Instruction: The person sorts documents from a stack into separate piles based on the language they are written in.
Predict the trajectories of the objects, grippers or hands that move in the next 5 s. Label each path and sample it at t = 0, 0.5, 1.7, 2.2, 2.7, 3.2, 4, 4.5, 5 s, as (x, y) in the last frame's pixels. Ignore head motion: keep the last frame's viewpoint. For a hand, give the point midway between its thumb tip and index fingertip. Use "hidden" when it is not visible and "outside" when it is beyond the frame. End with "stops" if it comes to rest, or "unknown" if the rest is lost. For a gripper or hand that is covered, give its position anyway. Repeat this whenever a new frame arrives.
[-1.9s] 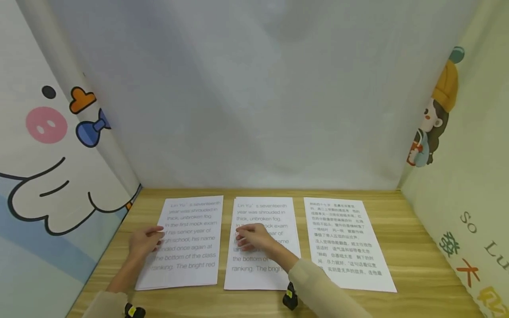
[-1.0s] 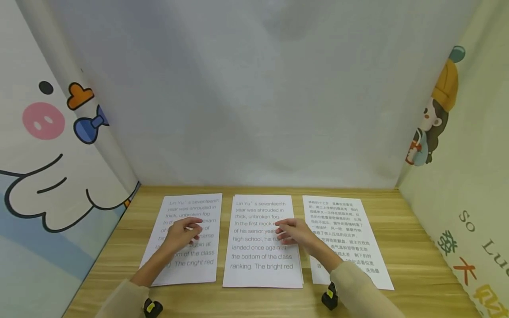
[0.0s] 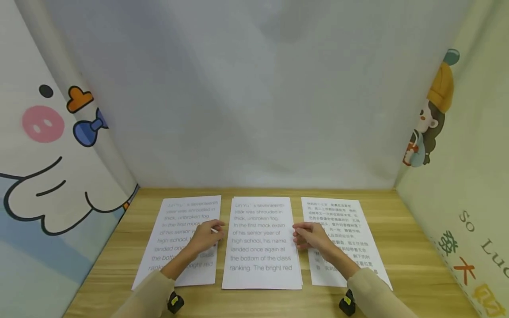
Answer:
white sheet with English text: (262, 240) (262, 240) (263, 240) (263, 240) (263, 240) (261, 234) (251, 231) (240, 230) (228, 227)
left hand: (223, 225) (226, 230) (229, 230) (228, 232) (230, 232) (226, 229) (215, 225) (206, 226) (194, 224)
right hand: (289, 224) (290, 231) (291, 230) (289, 231) (289, 232) (289, 231) (280, 228) (270, 228) (259, 223)

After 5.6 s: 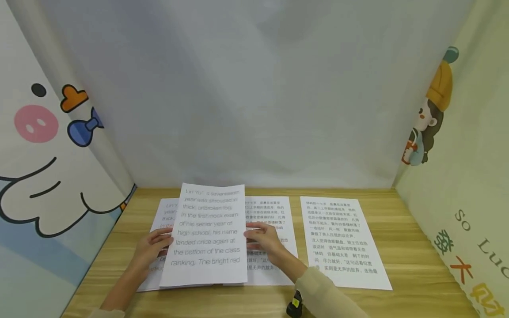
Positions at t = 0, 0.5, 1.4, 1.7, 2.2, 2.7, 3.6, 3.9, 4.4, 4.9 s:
white sheet with English text: (208, 232) (193, 236) (179, 236) (177, 236) (181, 239) stops
left hand: (175, 229) (160, 230) (148, 232) (146, 232) (150, 236) (151, 235) (163, 225) (181, 226) (212, 225) (228, 235)
right hand: (243, 225) (229, 226) (215, 224) (213, 224) (214, 226) (216, 228) (231, 223) (249, 222) (266, 219) (281, 217)

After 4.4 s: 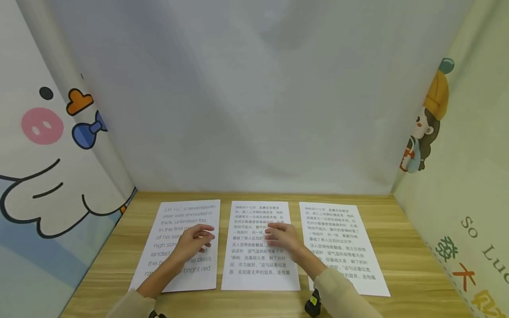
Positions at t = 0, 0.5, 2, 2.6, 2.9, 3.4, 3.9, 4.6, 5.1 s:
left hand: (211, 229) (227, 239) (226, 241) (230, 235) (231, 237) (230, 237) (230, 238) (230, 231) (231, 235)
right hand: (265, 223) (280, 222) (287, 234) stops

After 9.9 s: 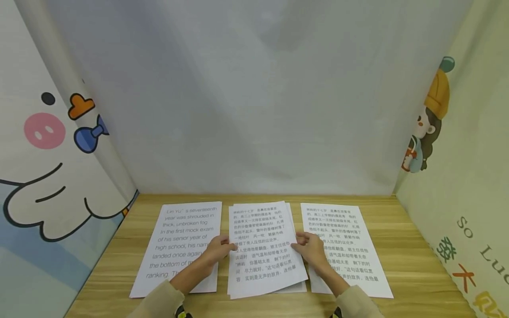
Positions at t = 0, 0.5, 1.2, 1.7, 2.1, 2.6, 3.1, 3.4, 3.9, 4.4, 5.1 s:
white sheet with Chinese text: (263, 246) (265, 239) (264, 240) (272, 236) (281, 236) (297, 235) (312, 239) (320, 238) (332, 238) (339, 241) (344, 246)
left hand: (232, 238) (229, 237) (229, 233) (235, 232) (244, 231) (259, 231) (273, 233) (281, 232) (290, 232) (298, 233) (304, 237)
right hand: (289, 235) (290, 236) (292, 234) (299, 234) (308, 233) (323, 235) (338, 238) (346, 238) (357, 238) (365, 241) (367, 243)

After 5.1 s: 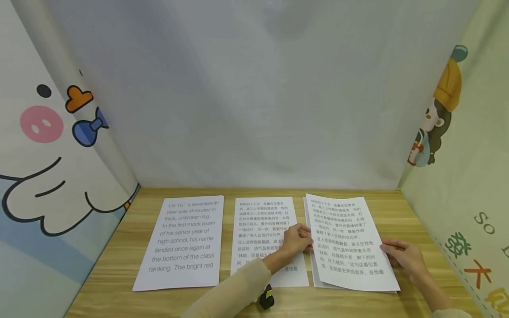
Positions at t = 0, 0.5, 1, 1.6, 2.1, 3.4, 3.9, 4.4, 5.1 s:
left hand: (306, 232) (304, 233) (295, 230) (263, 232) (238, 227) (232, 237) stops
right hand: (371, 238) (372, 243) (365, 239) (344, 237) (323, 236) (296, 239) (297, 238) (297, 234) (291, 235)

